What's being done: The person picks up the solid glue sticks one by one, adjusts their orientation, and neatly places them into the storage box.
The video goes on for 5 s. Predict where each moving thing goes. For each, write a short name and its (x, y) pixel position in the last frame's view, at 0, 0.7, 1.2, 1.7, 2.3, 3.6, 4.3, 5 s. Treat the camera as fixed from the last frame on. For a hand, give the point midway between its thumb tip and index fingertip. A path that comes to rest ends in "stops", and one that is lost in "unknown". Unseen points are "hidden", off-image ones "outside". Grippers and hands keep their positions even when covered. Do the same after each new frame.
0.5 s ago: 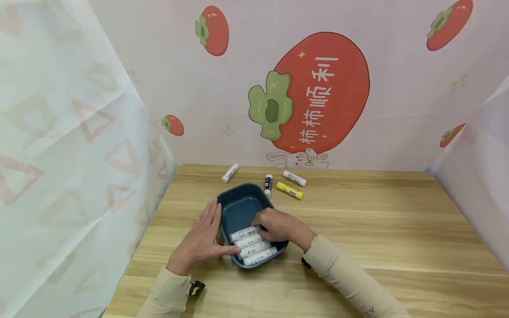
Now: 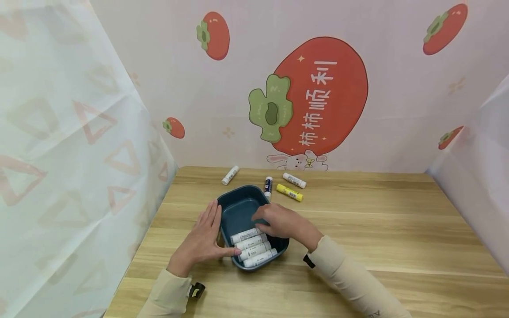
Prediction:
yellow glue stick: (289, 192) (289, 192) (289, 192) (290, 192) (290, 189) (288, 177) (257, 198) (241, 221)
right hand: (250, 226) (274, 196) (290, 196) (294, 198) (292, 201) (291, 183) (263, 200) (246, 218)

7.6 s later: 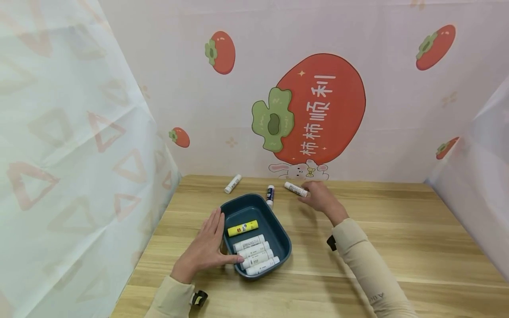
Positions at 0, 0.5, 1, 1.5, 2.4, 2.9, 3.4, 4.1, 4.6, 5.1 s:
white glue stick: (296, 189) (296, 189) (297, 187) (297, 187) (285, 178) (260, 193) (245, 210) (242, 223) (243, 226) (242, 228)
right hand: (296, 196) (300, 196) (300, 197) (301, 194) (289, 182) (266, 194) (251, 208) (246, 219) (246, 224) (249, 227)

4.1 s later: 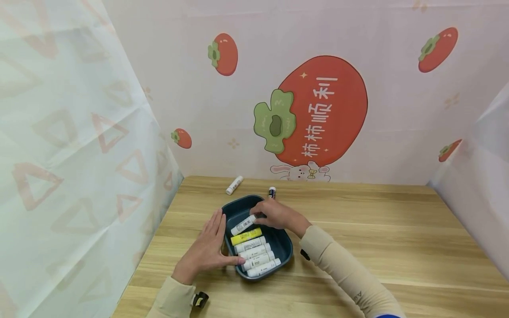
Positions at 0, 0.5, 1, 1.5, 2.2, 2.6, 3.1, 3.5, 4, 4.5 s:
right hand: (247, 220) (248, 225) (250, 228) (250, 231) (259, 206) (266, 201) (267, 203) (268, 203) (276, 206) (286, 204)

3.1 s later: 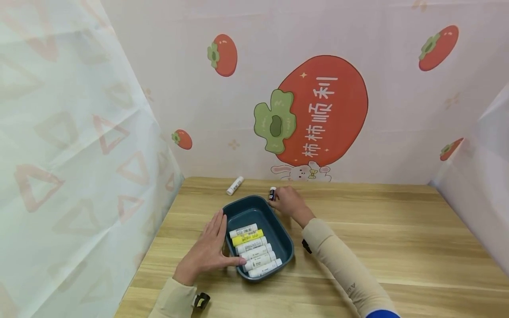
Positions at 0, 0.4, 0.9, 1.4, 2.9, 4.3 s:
dark blue glue stick: (272, 195) (272, 195) (271, 200) (281, 198) (280, 222) (277, 206)
left hand: (231, 237) (230, 237) (230, 237) (229, 228) (276, 224) (273, 208)
right hand: (268, 204) (269, 203) (277, 206) (287, 204) (285, 225) (275, 221)

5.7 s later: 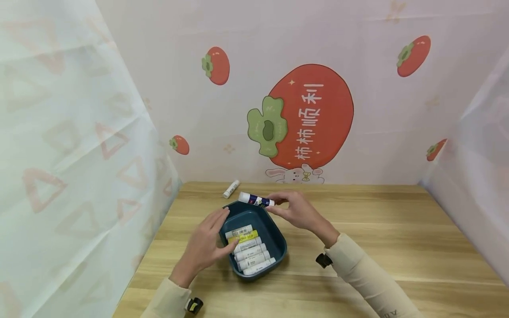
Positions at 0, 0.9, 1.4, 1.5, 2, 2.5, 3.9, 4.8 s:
dark blue glue stick: (256, 201) (242, 220) (239, 221) stops
right hand: (262, 206) (246, 216) (242, 219) (241, 220) (239, 222) (240, 225) (237, 211) (250, 209)

